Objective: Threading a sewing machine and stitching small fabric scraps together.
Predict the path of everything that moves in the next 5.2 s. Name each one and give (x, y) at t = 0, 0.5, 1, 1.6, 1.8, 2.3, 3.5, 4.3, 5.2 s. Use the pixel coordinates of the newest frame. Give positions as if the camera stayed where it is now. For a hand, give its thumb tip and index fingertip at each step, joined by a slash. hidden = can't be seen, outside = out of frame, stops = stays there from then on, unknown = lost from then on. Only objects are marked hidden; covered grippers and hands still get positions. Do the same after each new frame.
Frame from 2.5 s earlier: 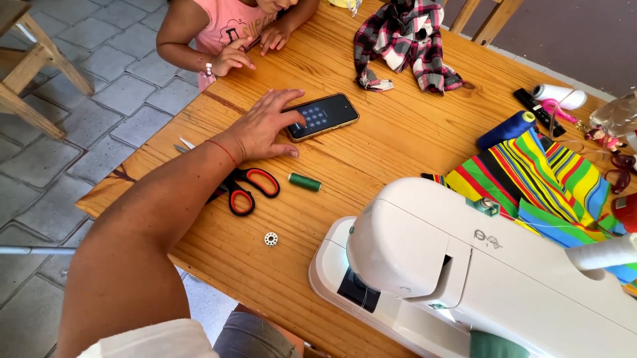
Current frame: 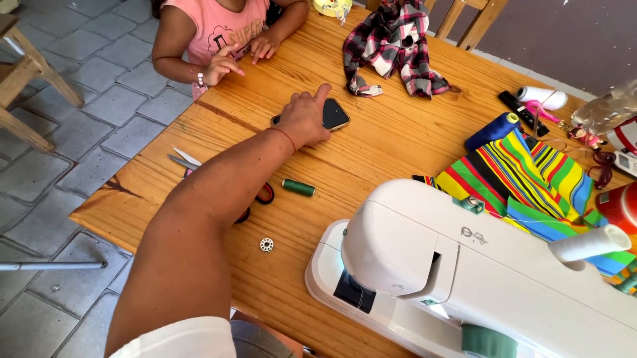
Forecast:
black smartphone in yellow case: (317, 117) (330, 101) (323, 99) (323, 99) (323, 99) (323, 99) hidden hidden hidden
white sewing machine: (473, 283) (473, 283) (473, 283) (475, 291) (471, 296) (472, 321) stops
dark rectangular bobbin cover plate: (354, 291) (354, 291) (354, 291) (354, 291) (354, 291) (354, 291) (338, 296) hidden outside
left hand: (326, 131)/(327, 86) (329, 113)/(347, 64) (289, 142)/(300, 116) (349, 304)/(323, 223) (347, 309)/(320, 231) (319, 350)/(341, 299) (300, 232)/(324, 217) (326, 314)/(334, 293) (335, 306)/(337, 290)

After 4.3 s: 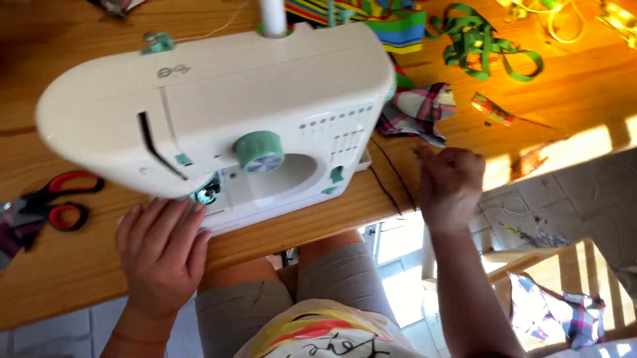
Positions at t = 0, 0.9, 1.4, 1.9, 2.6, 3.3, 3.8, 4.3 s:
metal bobbin with green thread: (125, 223) (125, 223) (125, 223) (125, 223) (125, 223) (125, 223) (126, 226) (160, 255)
left hand: (207, 228)/(204, 208) (198, 215)/(194, 203) (203, 201)/(201, 197) (266, 284)/(276, 265) (199, 241)/(207, 226) (96, 205)/(103, 197) (134, 229)/(135, 215) (175, 260)/(159, 237)
right hand: (416, 155)/(415, 148) (258, 195)/(221, 191) (259, 204)/(229, 188) (307, 261)/(302, 255) (386, 152)/(387, 146) unknown

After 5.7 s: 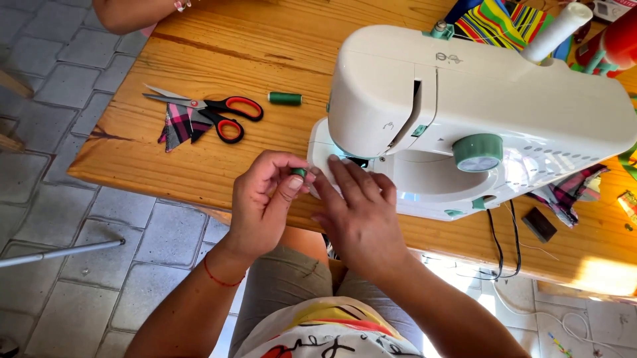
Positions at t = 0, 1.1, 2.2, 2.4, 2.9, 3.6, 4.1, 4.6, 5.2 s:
metal bobbin with green thread: (298, 173) (395, 218) (410, 228) (401, 230) (389, 229) (384, 227) (373, 211) (353, 204) (348, 201)
left hand: (298, 174)/(306, 165) (347, 155)/(335, 148) (322, 142)/(320, 142) (304, 124)/(306, 120) (287, 103)/(288, 97) (311, 113)/(306, 115) (290, 114)/(311, 95) (348, 214)/(353, 193) (347, 205)/(352, 193)
right hand: (314, 210)/(314, 175) (386, 226)/(399, 213) (399, 235)/(412, 224) (392, 237)/(404, 225) (381, 234)/(392, 226) (376, 234)/(384, 223) (373, 215)/(377, 210) (357, 209)/(363, 196) (358, 207)/(362, 194)

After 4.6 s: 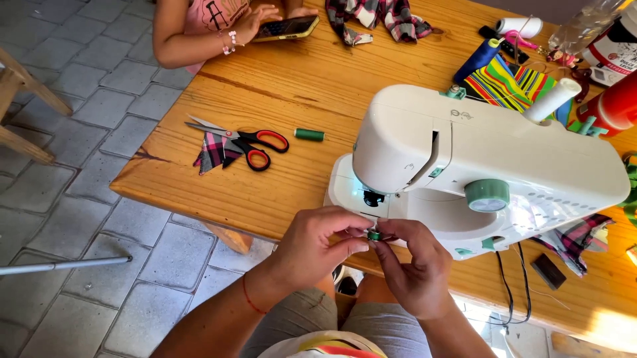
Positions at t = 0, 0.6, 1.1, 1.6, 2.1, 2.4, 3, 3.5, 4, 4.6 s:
metal bobbin with green thread: (373, 236) (370, 232) (364, 223) (363, 210) (375, 222) (371, 224) (366, 211) (362, 203) (359, 196) (363, 198)
left hand: (367, 244)/(373, 225) (368, 236)/(373, 224) (363, 226)/(370, 216) (361, 213)/(368, 204) (373, 222)/(383, 212) (374, 226)/(374, 209) (367, 214)/(377, 201) (368, 203)/(372, 197) (371, 199)/(362, 197) (368, 199)/(352, 157)
right hand: (376, 241)/(383, 228) (377, 239)/(382, 226) (396, 227)/(388, 224) (380, 229)/(395, 202) (389, 219)/(384, 210) (385, 222)/(381, 218) (406, 222)/(403, 227) (403, 221)/(397, 225) (403, 219)/(398, 222) (402, 212)/(398, 214)

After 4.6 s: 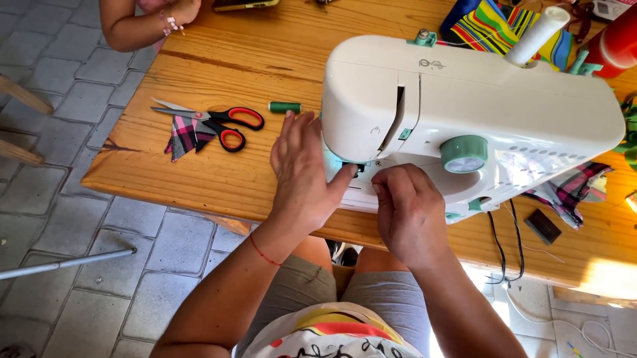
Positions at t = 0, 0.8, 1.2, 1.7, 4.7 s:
left hand: (347, 169)/(325, 126) (350, 194)/(350, 175) (352, 197)/(352, 174) (277, 125)/(279, 112) (208, 122)/(203, 99)
right hand: (383, 180)/(378, 182) (385, 139)/(388, 146) (373, 129)/(379, 135) (379, 157)/(389, 162) (580, 101)/(590, 89)

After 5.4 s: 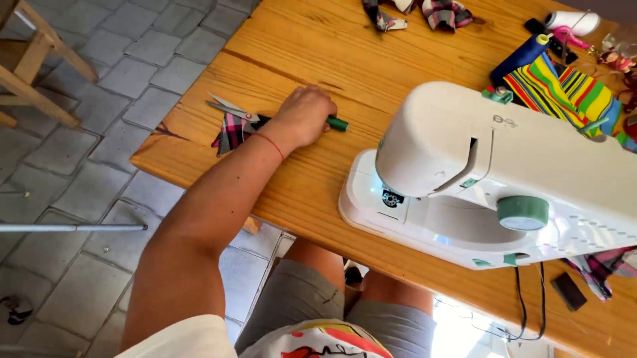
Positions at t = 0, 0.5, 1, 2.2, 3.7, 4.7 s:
green thread spool: (334, 122) (397, 87) outside hidden (624, 134) hidden
left hand: (326, 129)/(330, 122) (382, 96)/(396, 83) (536, 137)/(517, 146) (583, 95)/(558, 108) (592, 48)/(567, 68) (562, 88)/(483, 116)

